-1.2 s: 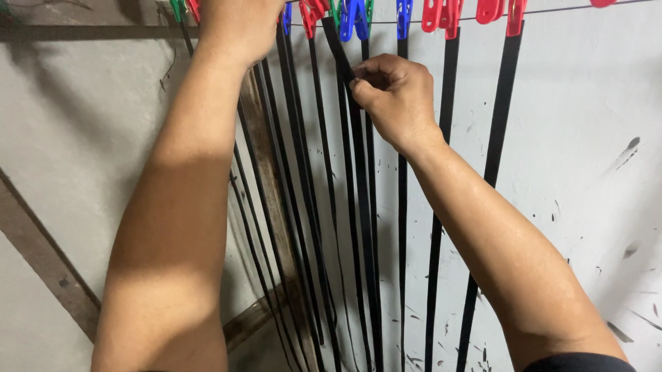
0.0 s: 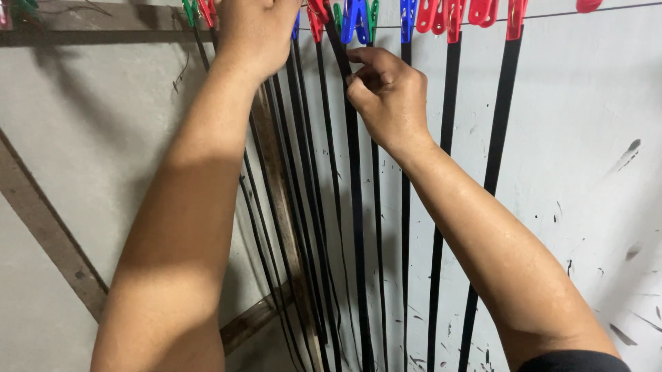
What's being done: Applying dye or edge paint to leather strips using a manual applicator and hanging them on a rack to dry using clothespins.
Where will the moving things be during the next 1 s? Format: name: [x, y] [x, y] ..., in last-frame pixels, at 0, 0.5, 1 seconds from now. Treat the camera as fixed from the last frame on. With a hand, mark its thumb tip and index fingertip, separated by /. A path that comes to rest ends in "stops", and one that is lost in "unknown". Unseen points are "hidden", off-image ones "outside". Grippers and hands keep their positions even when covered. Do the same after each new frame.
black leather strip: [357, 194] [356, 201] [365, 217]
left hand: outside/[265, 19] outside/[231, 28] [276, 112]/[276, 94]

